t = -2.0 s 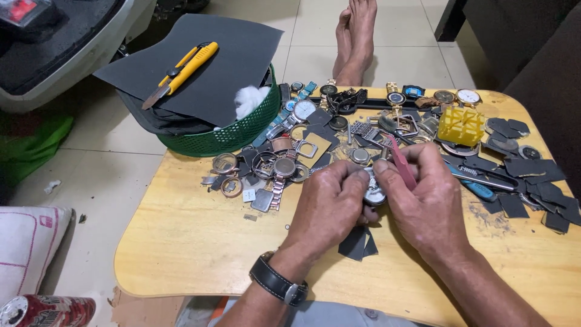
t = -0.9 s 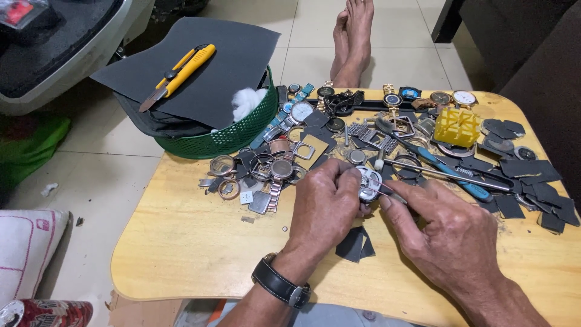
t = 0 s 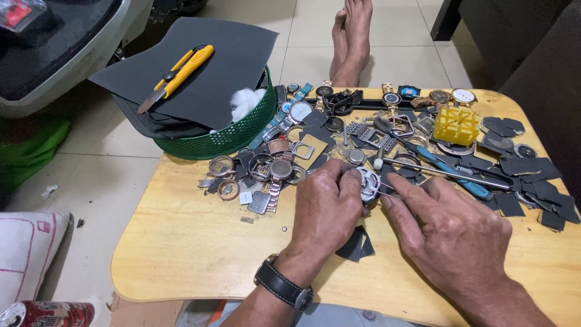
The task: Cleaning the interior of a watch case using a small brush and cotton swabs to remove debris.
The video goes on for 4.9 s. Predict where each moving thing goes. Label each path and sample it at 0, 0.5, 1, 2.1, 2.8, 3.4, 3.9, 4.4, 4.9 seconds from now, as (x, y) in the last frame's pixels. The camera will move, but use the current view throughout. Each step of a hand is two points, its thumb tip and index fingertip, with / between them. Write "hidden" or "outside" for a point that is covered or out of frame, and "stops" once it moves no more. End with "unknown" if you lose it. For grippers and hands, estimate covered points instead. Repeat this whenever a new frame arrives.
pink tweezers: (392, 192) (392, 197) (390, 198) (394, 200) (393, 195) (418, 181) (405, 163) (399, 168) (396, 168)
left hand: (355, 175)/(360, 180) (356, 178)/(359, 180) (354, 178)/(359, 181) (350, 175)/(356, 177) (355, 173)/(358, 177) (352, 171)/(354, 170) (359, 177)/(362, 176) (351, 173)/(357, 163) (361, 176)/(366, 168)
right hand: (390, 200)/(397, 178) (391, 209)/(392, 198) (390, 210)/(391, 203) (391, 206)/(391, 196) (391, 208)/(394, 197) (411, 193)/(409, 198) (383, 175)/(390, 163) (378, 179)/(373, 163) (379, 180)/(373, 163)

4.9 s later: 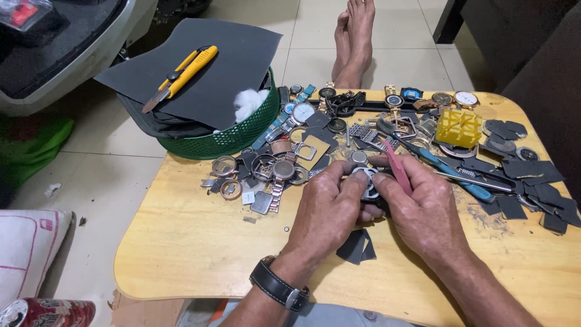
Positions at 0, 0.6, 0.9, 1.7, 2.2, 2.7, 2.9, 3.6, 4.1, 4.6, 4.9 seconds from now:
pink tweezers: (398, 169) (401, 169) (401, 172) (394, 171) (398, 168) (410, 166) (407, 162) (410, 208) (402, 206) (395, 203) (395, 203)
dark open watch case: (368, 183) (374, 193) (374, 194) (369, 199) (374, 198) (376, 191) (372, 184) (368, 189) (370, 196) stops
white plastic movement spacer ring: (368, 183) (375, 191) (374, 193) (369, 197) (374, 199) (376, 190) (373, 184) (369, 189) (371, 195) stops
left hand: (362, 177)/(367, 170) (364, 185)/(372, 187) (366, 187)/(373, 191) (362, 186)/(367, 199) (364, 187)/(370, 194) (366, 184)/(372, 183) (359, 178)/(367, 175) (354, 181)/(362, 171) (357, 185)/(366, 179) (356, 184)/(369, 183) (358, 183)/(369, 183)
right hand: (380, 181)/(374, 164) (384, 183)/(392, 168) (385, 182)/(391, 168) (377, 182)/(382, 182) (378, 181)/(383, 180) (388, 173)/(387, 173) (399, 173)/(397, 166) (404, 217)/(405, 195) (397, 217)/(397, 199) stops

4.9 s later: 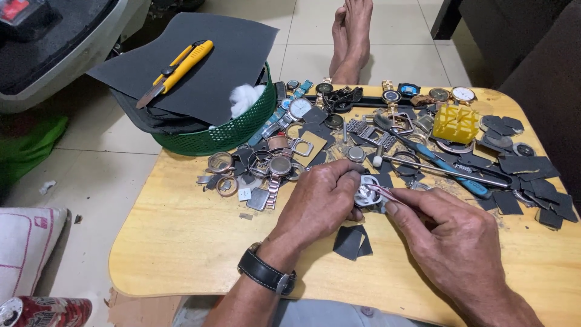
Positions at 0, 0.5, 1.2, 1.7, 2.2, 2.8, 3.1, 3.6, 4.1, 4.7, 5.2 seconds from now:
pink tweezers: (390, 197) (395, 203) (401, 202) (398, 193) (398, 185) (418, 188) (409, 194) (391, 198) (385, 194) stops
dark open watch case: (366, 192) (366, 189) (363, 184) (363, 187) (361, 182) (350, 168) (350, 170) (355, 178) stops
white plastic movement spacer ring: (367, 191) (367, 189) (363, 183) (365, 187) (368, 192) (380, 196) (380, 196) (380, 196) hidden hidden hidden
left hand: (354, 178)/(365, 178) (356, 180)/(362, 176) (351, 174)/(359, 166) (352, 176)/(363, 167) (351, 172)/(360, 166) (335, 162)/(339, 150) (335, 161)/(343, 156) (342, 165)/(351, 159) (342, 167)/(350, 168) (346, 177)/(350, 164) (349, 172)/(351, 165)
right hand: (393, 212)/(392, 195) (393, 213)/(396, 196) (399, 214)/(402, 194) (383, 198)/(395, 192) (390, 195)/(391, 199) (417, 197)/(413, 206) (390, 196)/(399, 177) (382, 204)/(384, 191) (379, 200)/(381, 187) stops

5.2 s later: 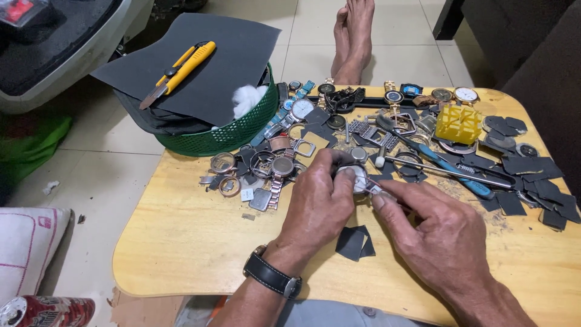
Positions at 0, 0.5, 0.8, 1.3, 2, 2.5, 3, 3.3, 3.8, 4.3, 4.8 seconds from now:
pink tweezers: (386, 192) (383, 193) (388, 197) (388, 196) (395, 168) (386, 165) (375, 164) (370, 161) (387, 158) (382, 164) (382, 163)
left hand: (349, 173)/(351, 165) (353, 178)/(363, 164) (354, 179)/(363, 162) (347, 174)/(355, 158) (345, 173)/(355, 153) (351, 184)/(371, 158) (351, 185)/(359, 160) (347, 183)/(356, 161) stops
right hand: (381, 203)/(382, 187) (385, 206)/(385, 191) (384, 208)/(387, 192) (375, 196)/(378, 187) (376, 173)/(381, 169) (366, 177)/(368, 162) (363, 174)/(363, 165) (361, 172)/(361, 163) (364, 169)/(361, 162) (367, 177)/(361, 167) (364, 180)/(362, 168)

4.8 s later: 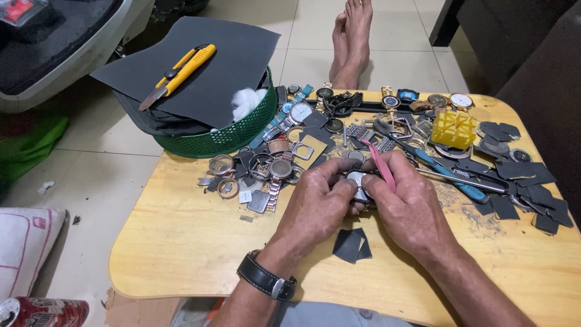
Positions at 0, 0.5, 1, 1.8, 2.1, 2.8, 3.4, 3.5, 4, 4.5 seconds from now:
pink tweezers: (382, 167) (386, 172) (408, 202) (404, 209) (405, 201) (392, 195) (388, 190) (382, 195) (377, 196) (390, 199)
dark open watch case: (360, 187) (358, 188) (342, 174) (341, 173) (344, 175) (357, 189) (355, 185) (354, 182) stops
white plastic movement spacer ring: hidden hidden (373, 195) (371, 195) (377, 186) (361, 184) (371, 175) (373, 177) (370, 186) (355, 216)
left hand: (347, 186)/(358, 168) (351, 185)/(358, 171) (336, 175)/(335, 156) (335, 174)/(336, 156) (336, 174)/(338, 157) (353, 189)/(357, 163) (349, 184)/(353, 160) (349, 183)/(352, 159) (343, 179)/(350, 160) (340, 173)/(348, 155)
right hand: (364, 184)/(363, 172) (363, 181)/(371, 164) (416, 214)/(419, 207) (413, 219)/(418, 217) (423, 212)/(424, 211) (408, 207)/(405, 201) (406, 198)/(404, 197) (398, 203)/(396, 201) (395, 205)/(392, 205) (411, 209)/(409, 205)

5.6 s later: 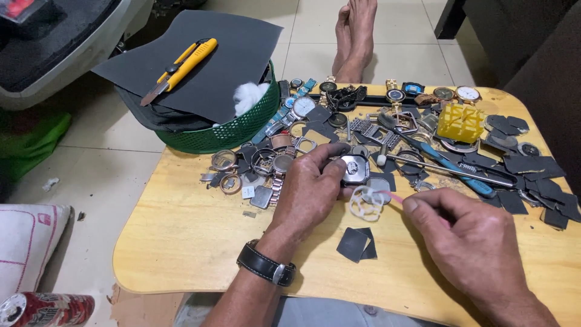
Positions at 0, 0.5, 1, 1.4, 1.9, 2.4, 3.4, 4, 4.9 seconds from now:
pink tweezers: (396, 198) (407, 176) (429, 193) (414, 175) (410, 172) (417, 166) (380, 169) (377, 175) (378, 152)
white plastic movement spacer ring: (366, 203) (374, 171) (394, 191) (394, 191) (381, 179) (385, 155) (353, 159) (350, 166) (352, 169)
right hand: (412, 210)/(411, 208) (420, 189)/(417, 189) (441, 197)/(452, 206) (426, 180)/(438, 182) (425, 176)/(434, 180) (428, 182)/(424, 181) (393, 176)/(395, 178) (391, 182)/(393, 181) (367, 166)/(368, 165)

